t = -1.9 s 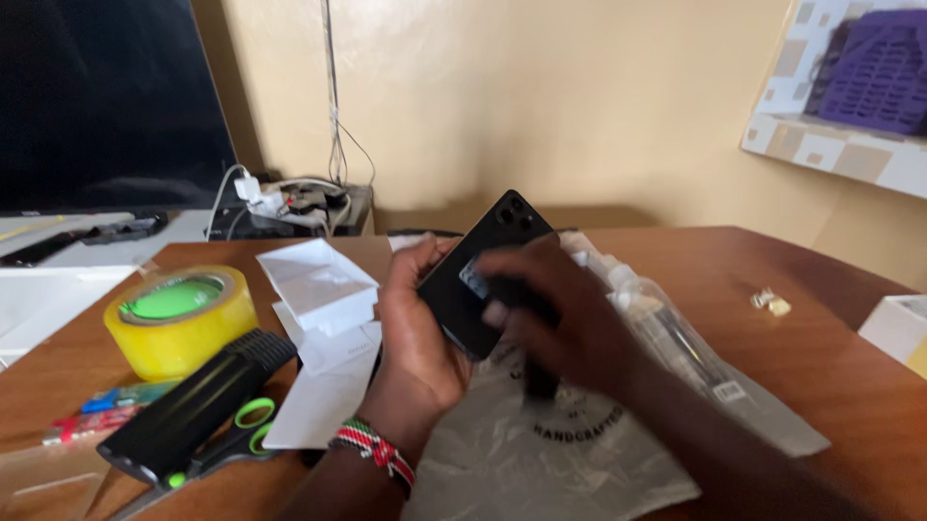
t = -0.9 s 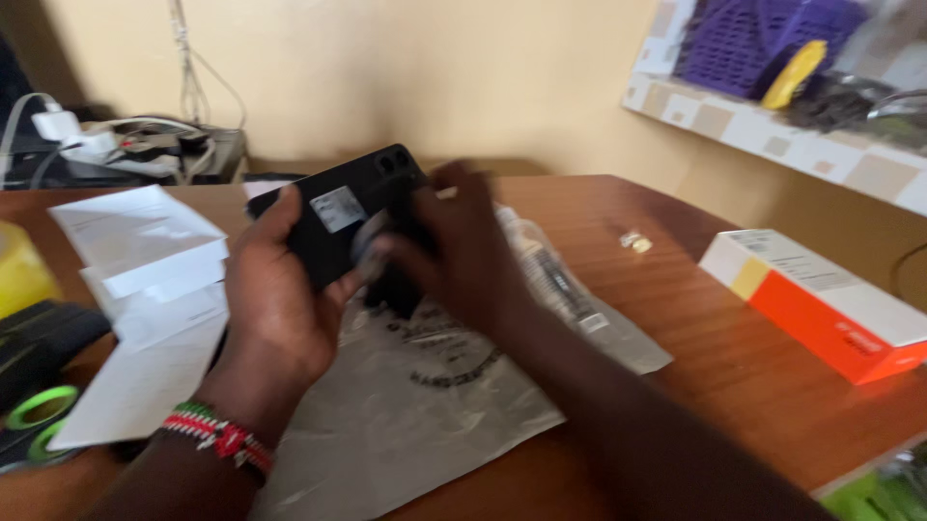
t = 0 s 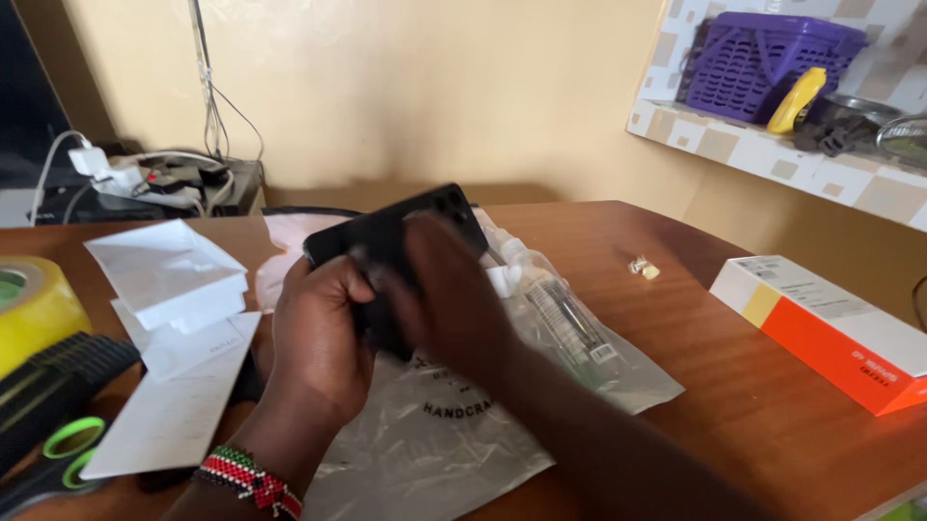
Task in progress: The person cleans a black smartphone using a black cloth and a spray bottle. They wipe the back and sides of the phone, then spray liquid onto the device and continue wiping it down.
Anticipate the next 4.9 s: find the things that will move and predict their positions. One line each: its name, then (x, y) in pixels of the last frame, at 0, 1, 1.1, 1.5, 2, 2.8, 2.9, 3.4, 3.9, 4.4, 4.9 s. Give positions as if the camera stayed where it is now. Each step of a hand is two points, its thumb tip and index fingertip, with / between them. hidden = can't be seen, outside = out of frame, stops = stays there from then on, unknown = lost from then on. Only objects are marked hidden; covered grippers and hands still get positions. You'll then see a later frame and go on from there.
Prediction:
black smartphone: (394, 243) (361, 263) (350, 251) (307, 230) (290, 238) (316, 226) (314, 233) (331, 240) (338, 258) (331, 257) (348, 239)
black cloth: (388, 297) (419, 196) (399, 199) (270, 275) (304, 287) (325, 283) (339, 262) (331, 319) (375, 270) (417, 241) (332, 278)
left hand: (369, 270)/(365, 236) (291, 195)/(289, 247) (297, 214)/(306, 232) (241, 220)/(332, 200) (236, 213)/(321, 215) (270, 212)/(347, 214) (255, 212)/(330, 209) (288, 239)/(357, 227) (273, 230)/(355, 219) (297, 222)/(341, 233) (257, 215)/(350, 226)
right hand: (403, 253)/(412, 225) (420, 229)/(428, 207) (405, 235)/(420, 210) (342, 313)/(324, 256) (363, 312)/(352, 286) (346, 315)/(343, 274) (348, 291)/(352, 254) (373, 302)/(339, 283) (381, 316)/(355, 283) (440, 265)/(418, 236) (363, 299)/(330, 259)

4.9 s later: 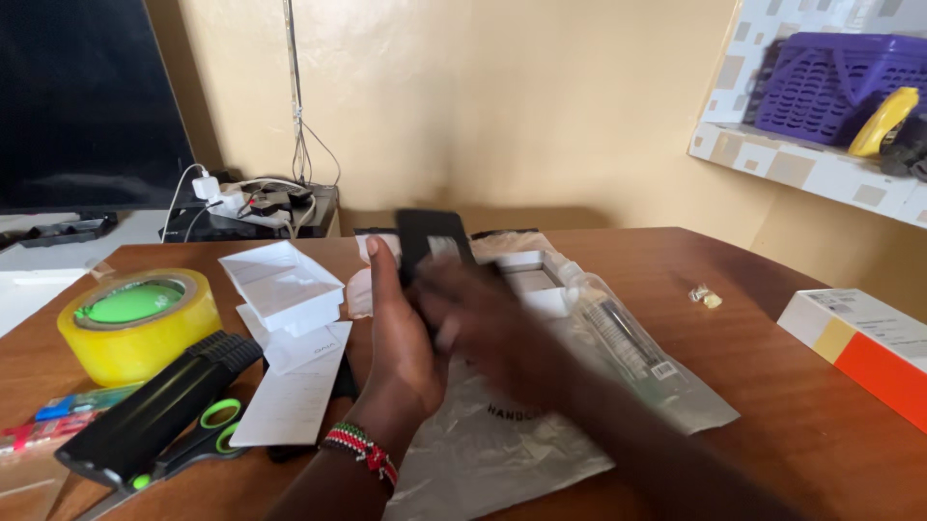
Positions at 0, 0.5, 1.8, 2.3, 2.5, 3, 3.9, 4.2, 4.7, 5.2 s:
black smartphone: (437, 263) (446, 285) (429, 278) (410, 260) (411, 257) (436, 249) (442, 264) (448, 272) (449, 273) (460, 277)
black cloth: (452, 297) (449, 259) (445, 278) (481, 293) (502, 342) stops
clear spray bottle: (620, 331) (620, 331) (620, 331) (620, 331) (591, 315) (527, 277) (536, 289) (525, 275) (537, 260) (553, 290)
left hand: (371, 242)/(438, 252) (372, 253)/(442, 245) (353, 248)/(434, 250) (424, 264)/(420, 249) (434, 273)/(418, 247) (455, 261)/(448, 241) (406, 244)/(457, 249) (406, 251)/(442, 251) (412, 253)/(455, 258) (419, 256)/(467, 262)
right hand: (452, 315)/(426, 280) (464, 307)/(446, 262) (444, 346)/(430, 278) (496, 292)/(487, 290) (551, 260)/(569, 234) (514, 303)/(504, 236) (496, 297)/(491, 208) (483, 274)/(480, 198) (496, 254)/(500, 180) (504, 256)/(510, 190)

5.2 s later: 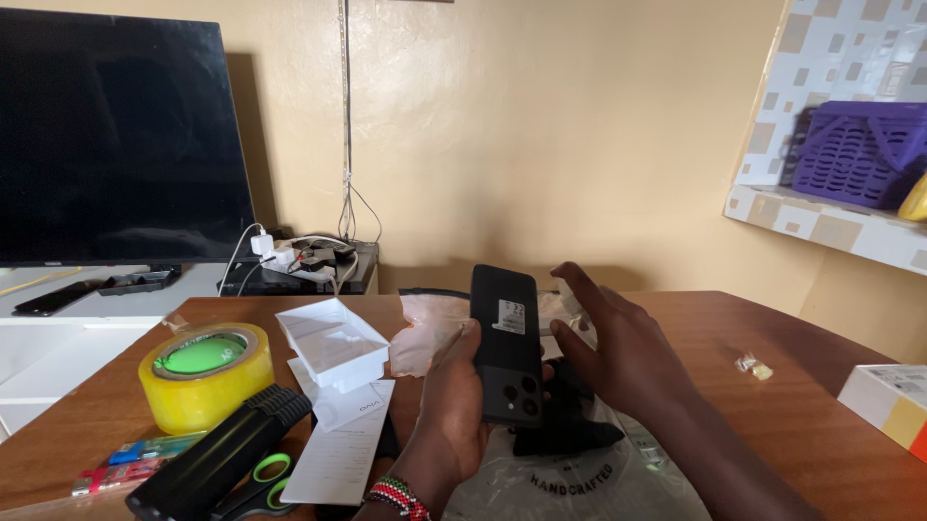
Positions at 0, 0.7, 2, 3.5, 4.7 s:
black smartphone: (507, 344) (471, 330) (497, 343) (484, 327) (494, 326)
black cloth: (565, 420) (565, 420) (565, 420) (514, 371) (526, 343)
clear spray bottle: (601, 362) (552, 356) (593, 341) (659, 420) (659, 420)
left hand: (468, 323)/(513, 330) (442, 320)/(479, 320) (466, 332)/(502, 339) (446, 310)/(493, 313) (474, 306)/(476, 281)
right hand: (550, 326)/(556, 262) (517, 361)/(515, 286) (551, 331)/(559, 263) (515, 372)/(510, 342) (513, 338)/(510, 324)

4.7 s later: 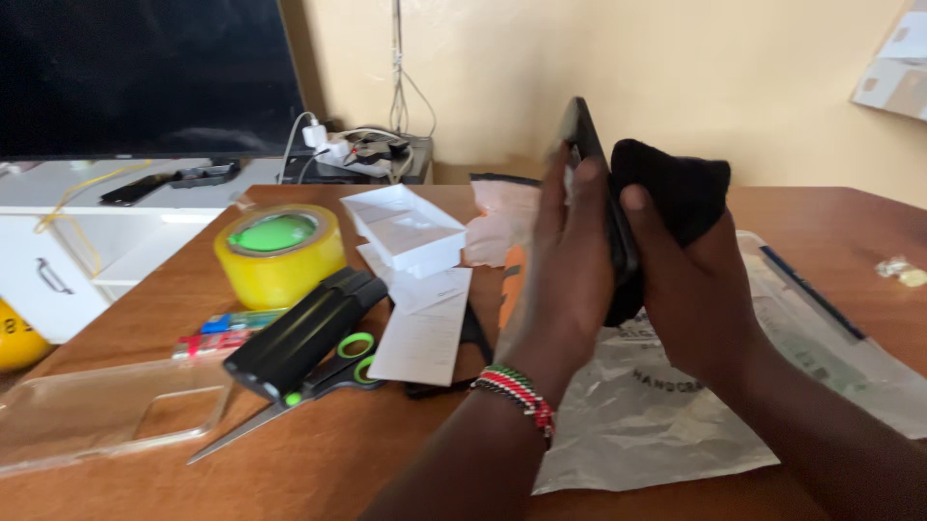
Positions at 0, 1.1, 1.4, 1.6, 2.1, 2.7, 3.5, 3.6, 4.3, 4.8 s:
black smartphone: (603, 195) (612, 235) (569, 171) (616, 224) (637, 222) (574, 229) (551, 263) (561, 267) (587, 206) (626, 197)
black cloth: (666, 200) (637, 204) (591, 191) (656, 201) (687, 151) (711, 181) (631, 276) (644, 250) (586, 291) (746, 209)
left hand: (586, 164)/(578, 145) (567, 198)/(616, 185) (490, 171)/(550, 166) (589, 180)/(634, 169) (592, 168)/(653, 176) (449, 174)/(481, 212) (514, 147)/(591, 162) (516, 139)/(611, 142) (517, 153)/(580, 170) (583, 142)/(625, 154)
right hand: (630, 206)/(621, 194) (618, 200)/(624, 127) (557, 255)/(539, 181) (633, 197)/(626, 133) (679, 166)/(689, 132) (638, 226)/(672, 139) (621, 248)/(591, 191) (621, 228)/(611, 178) (571, 302)/(553, 256) (654, 199)/(696, 139)

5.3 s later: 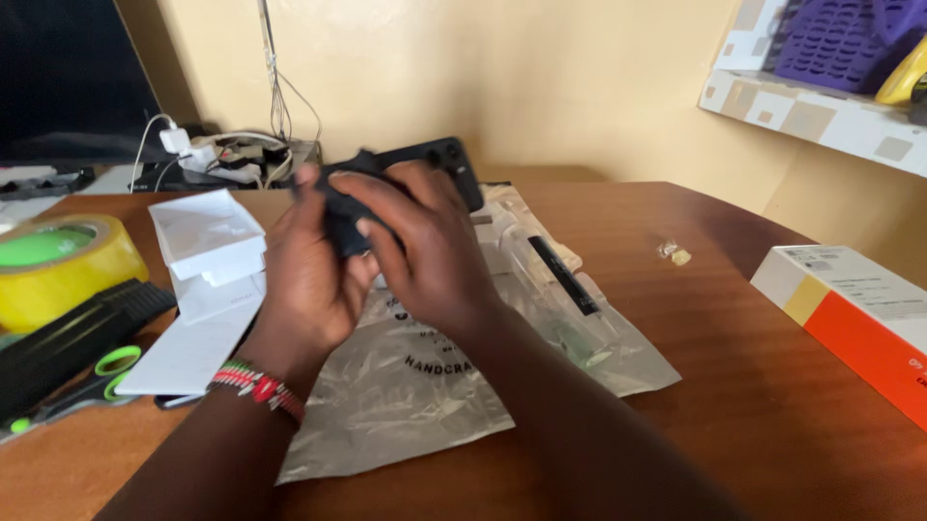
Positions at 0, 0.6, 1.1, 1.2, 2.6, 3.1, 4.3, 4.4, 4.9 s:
black smartphone: (394, 191) (356, 197) (365, 194) (372, 200) (394, 202) (370, 216) stops
black cloth: (355, 203) (371, 161) (430, 151) (376, 168) (320, 193) (392, 168) (366, 171) (426, 181) (417, 176)
left hand: (297, 162)/(355, 168) (240, 180)/(324, 179) (253, 184)/(331, 185) (254, 175)/(333, 178) (263, 162)/(346, 176) (272, 194)/(338, 192) (265, 189)/(339, 196) (253, 184)/(343, 193) (265, 174)/(358, 195)
right hand: (380, 226)/(362, 182) (389, 208)/(369, 153) (420, 187)/(417, 157) (385, 209)/(366, 180) (349, 218)/(347, 186) (385, 189)/(393, 169) (363, 198)/(365, 170) (410, 200)/(412, 170) (425, 194)/(416, 168)

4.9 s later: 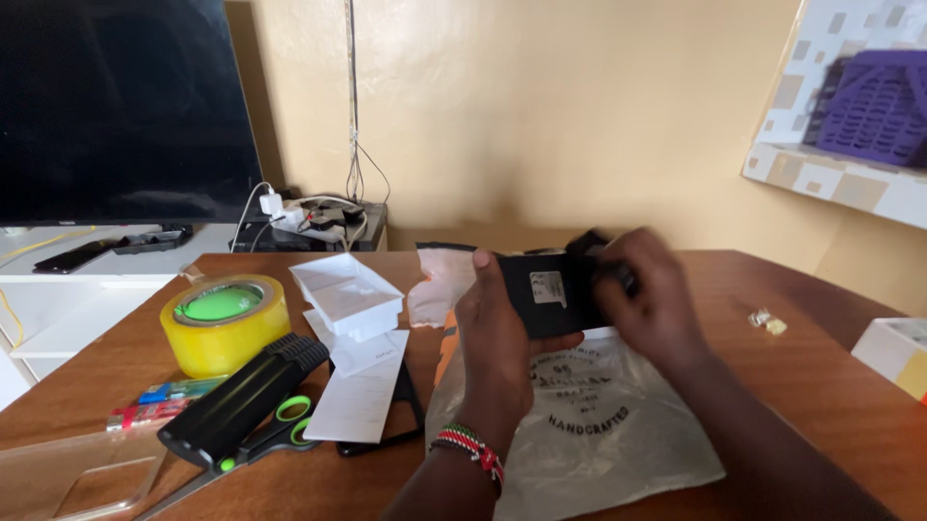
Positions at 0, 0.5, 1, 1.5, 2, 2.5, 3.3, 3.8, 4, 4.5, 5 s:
black smartphone: (558, 292) (546, 279) (547, 270) (534, 268) (543, 273) (542, 266) (551, 275) (558, 274) (550, 271) (564, 270) (567, 283)
black cloth: (597, 260) (603, 265) (597, 276) (559, 278) (533, 279) (520, 289) (511, 262) (505, 262) (600, 236) (542, 250) (509, 267)
left hand: (478, 258)/(539, 274) (464, 253)/(525, 263) (473, 248)/(521, 254) (468, 244)/(513, 249) (462, 231)/(511, 248) (444, 234)/(496, 238) (462, 236)/(510, 237) (474, 236)/(523, 243) (473, 254)/(520, 260) (507, 243)/(535, 282) (484, 252)/(529, 258)
right hand: (601, 276)/(598, 254) (593, 284)/(600, 257) (580, 289)/(588, 262) (553, 296)/(562, 271) (537, 301)/(533, 264) (521, 326)/(521, 269) (528, 299)/(538, 239) (531, 306)/(542, 256) (573, 281)/(595, 240) (548, 293)/(564, 240) (534, 306)/(548, 239)

